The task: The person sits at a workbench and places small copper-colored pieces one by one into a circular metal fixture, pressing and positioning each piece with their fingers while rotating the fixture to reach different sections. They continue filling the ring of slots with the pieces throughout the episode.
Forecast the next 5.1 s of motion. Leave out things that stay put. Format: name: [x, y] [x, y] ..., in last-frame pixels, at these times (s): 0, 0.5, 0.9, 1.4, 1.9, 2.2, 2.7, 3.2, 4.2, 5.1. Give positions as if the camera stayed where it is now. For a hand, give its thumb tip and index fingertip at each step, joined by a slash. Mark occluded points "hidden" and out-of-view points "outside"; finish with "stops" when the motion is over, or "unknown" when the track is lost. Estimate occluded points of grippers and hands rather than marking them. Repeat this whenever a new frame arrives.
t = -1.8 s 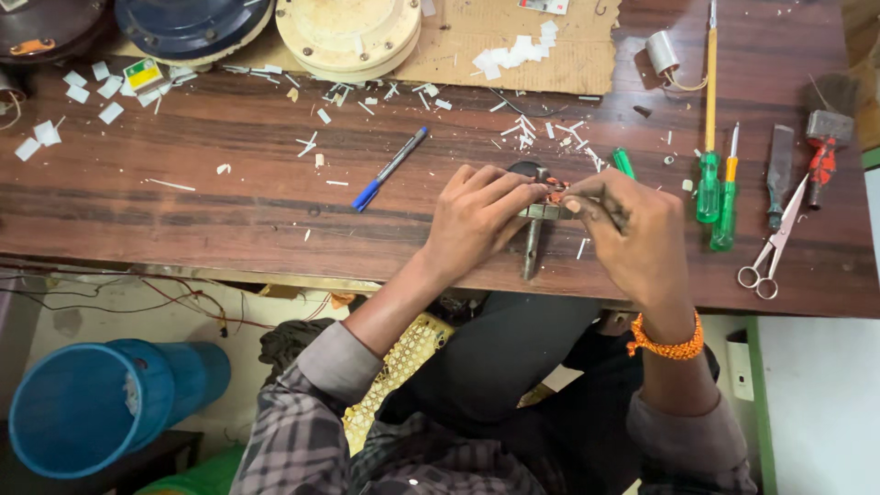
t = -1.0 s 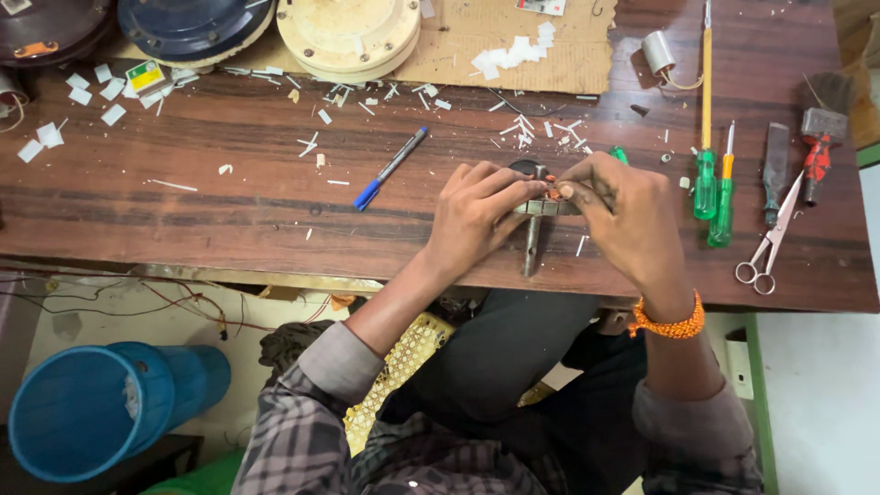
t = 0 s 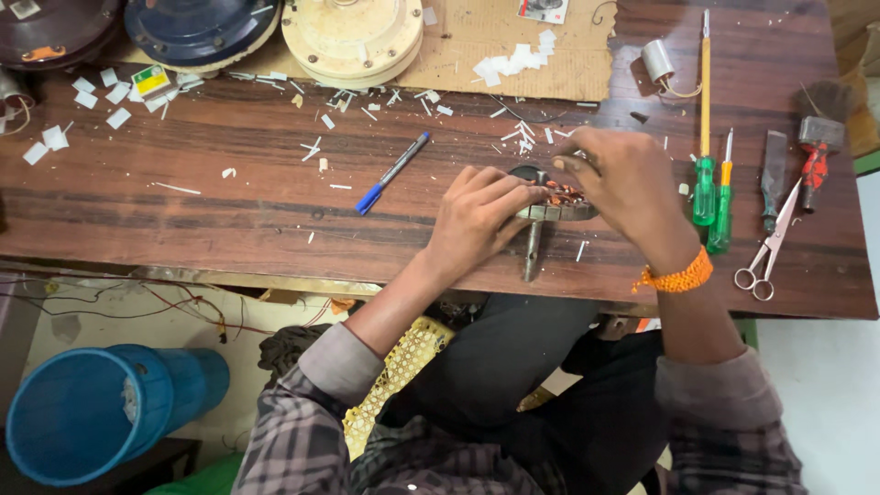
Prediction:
thin dark winding tool: [584, 159] [575, 162] [548, 237] [544, 277] [602, 241] [604, 206] [581, 161] [571, 199] [532, 271] [604, 225]
left hand: [533, 222]/[543, 191] [545, 177]/[550, 149] [521, 192]/[538, 184] [535, 234]/[532, 185] [534, 222]/[538, 190] [535, 224]/[537, 189] [547, 221]/[530, 188] [526, 188]/[542, 179] [519, 223]/[536, 188] [525, 225]/[534, 191]
right hand: [560, 160]/[566, 150] [545, 164]/[563, 154] [529, 234]/[542, 224] [534, 269]/[534, 261] [573, 226]/[577, 213] [571, 190]/[578, 181] [553, 168]/[576, 159] [537, 202]/[552, 192] [527, 264]/[525, 260] [570, 206]/[572, 197]

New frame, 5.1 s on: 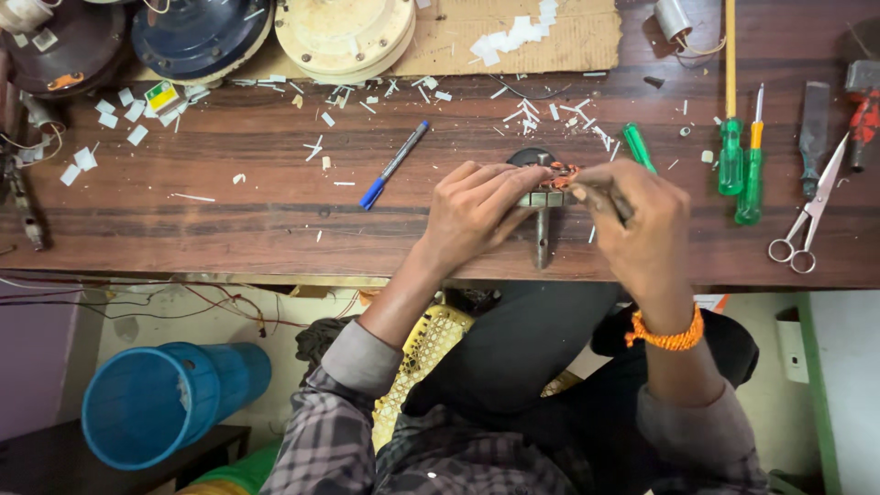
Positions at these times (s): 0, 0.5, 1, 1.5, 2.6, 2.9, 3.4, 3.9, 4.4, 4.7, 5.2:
thin dark winding tool: [617, 202] [594, 139] [577, 174] [557, 237] [619, 196] [619, 196] [619, 171] [625, 176] [577, 129] [574, 125] [568, 214]
left hand: [535, 207]/[541, 171] [549, 207]/[536, 161] [535, 171]/[552, 156] [526, 178]/[551, 171] [541, 208]/[540, 173] [543, 209]/[541, 180] [540, 210]/[541, 179] [542, 210]/[539, 181] [553, 211]/[533, 182] [557, 165]/[549, 131] [533, 177]/[554, 169]
right hand: [580, 184]/[581, 175] [561, 139]/[574, 128] [537, 176]/[549, 165] [538, 229]/[544, 223] [582, 182]/[583, 171] [583, 186]/[584, 177] [579, 161]/[585, 155] [587, 169]/[590, 160] [552, 133]/[572, 116] [547, 131]/[577, 120] [536, 210]/[556, 201]

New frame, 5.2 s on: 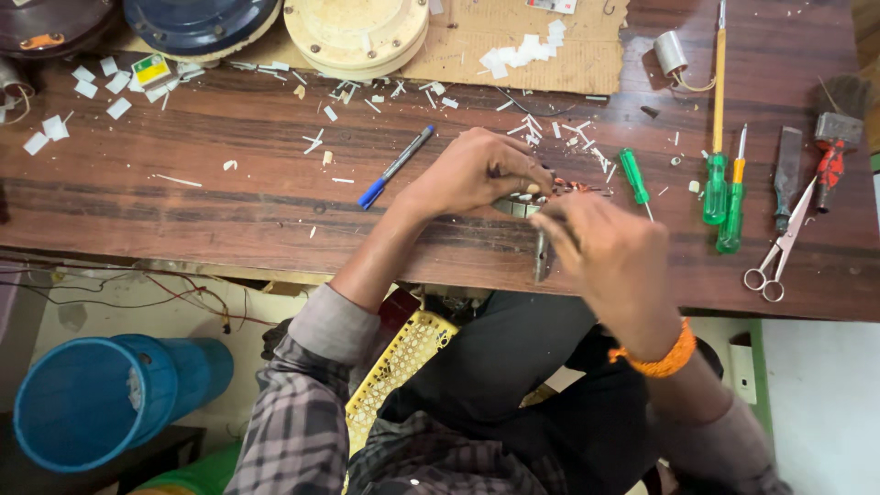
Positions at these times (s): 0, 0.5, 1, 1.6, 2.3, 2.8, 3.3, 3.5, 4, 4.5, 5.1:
thin dark winding tool: [565, 230] [550, 269] [621, 274] [620, 192] [587, 186] [543, 259] [634, 267] [621, 243] [644, 216] [629, 180] [589, 144]
left hand: [529, 191]/[550, 186] [551, 232]/[542, 177] [535, 222]/[551, 185] [535, 224]/[545, 192] [550, 190]/[559, 176] [533, 202]/[549, 185] [539, 221]/[558, 185] [534, 222]/[553, 186] [534, 227]/[543, 196] [535, 229]/[546, 199] [559, 184]/[549, 147]
right hand: [534, 224]/[554, 216] [540, 258]/[539, 252] [588, 256]/[594, 250] [586, 176]/[595, 178] [549, 185]/[567, 177] [530, 250]/[539, 245] [597, 251]/[601, 240] [586, 223]/[590, 216] [597, 206]/[596, 196] [592, 170]/[594, 160] [561, 143]/[579, 135]

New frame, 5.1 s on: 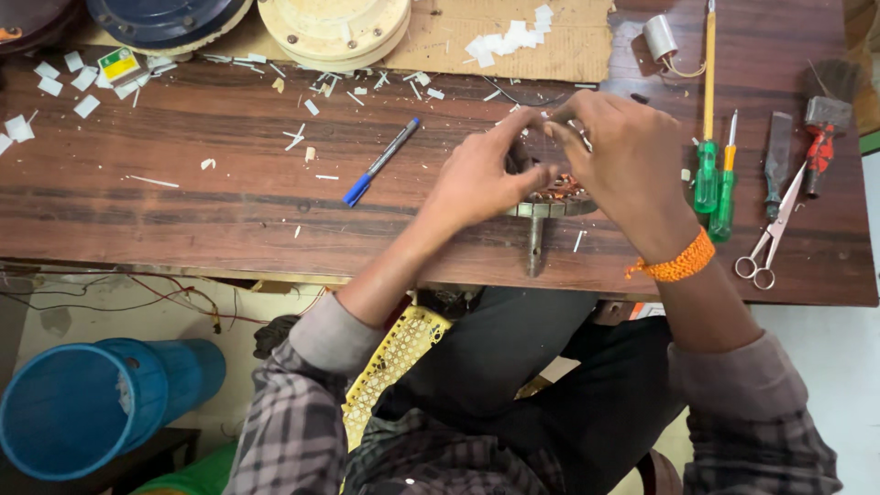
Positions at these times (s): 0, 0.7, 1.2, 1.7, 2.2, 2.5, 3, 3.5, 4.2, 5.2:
thin dark winding tool: [577, 133] [534, 259] [628, 241] [612, 203] [624, 208] [598, 155] [574, 165] [537, 244] [596, 244] [567, 155]
left hand: [548, 175]/[537, 137] [532, 216]/[538, 174] [524, 214]/[538, 180] [532, 215]/[543, 181] [535, 215]/[542, 184] [539, 217]/[536, 184] [538, 178]/[550, 160] [517, 185]/[534, 174] [507, 218]/[526, 182] [538, 187]/[533, 147]
right hand: [549, 133]/[567, 124] [521, 252]/[523, 244] [594, 225]/[597, 215] [573, 188]/[580, 181] [584, 193]/[590, 186] [565, 148]/[577, 140] [541, 171]/[559, 160] [527, 239]/[529, 233] [566, 228]/[575, 217] [541, 157]/[562, 148]

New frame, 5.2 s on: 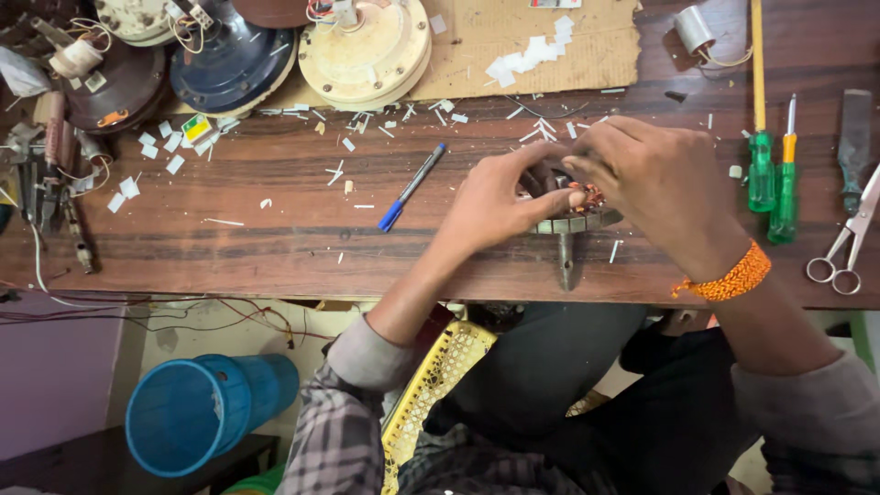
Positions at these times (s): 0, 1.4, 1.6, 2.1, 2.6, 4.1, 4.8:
thin dark winding tool: [595, 162] [655, 265] [641, 249] [642, 230] [627, 148] [666, 267] [639, 150]
left hand: [569, 197]/[563, 157] [555, 225]/[569, 190] [552, 222]/[566, 190] [557, 225]/[556, 197] [566, 229]/[558, 200] [558, 224]/[569, 192] [560, 222]/[572, 190]
right hand: [568, 167]/[590, 155] [625, 249]/[631, 239] [607, 230]/[610, 217] [597, 215]/[603, 200] [591, 150]/[602, 141] [623, 255]/[629, 245] [598, 150]/[607, 136]

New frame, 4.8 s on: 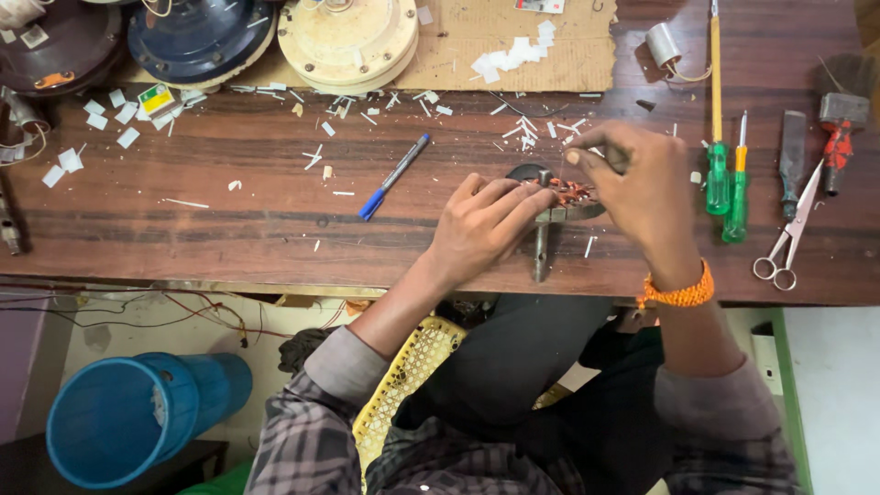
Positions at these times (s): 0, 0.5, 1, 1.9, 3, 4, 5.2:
thin dark winding tool: [610, 155] [585, 146] [573, 216] [624, 264] [619, 207] [634, 213] [571, 227]
left hand: [535, 220]/[549, 189] [554, 186]/[549, 146] [530, 197]/[544, 186] [540, 226]/[549, 189] [543, 224]/[548, 194] [545, 227]/[549, 196] [535, 196]/[551, 186]
right hand: [573, 153]/[582, 140] [553, 152]/[565, 139] [534, 213]/[546, 201] [593, 244]/[603, 246] [583, 200]/[581, 189] [590, 205]/[595, 197] [538, 231]/[552, 218]

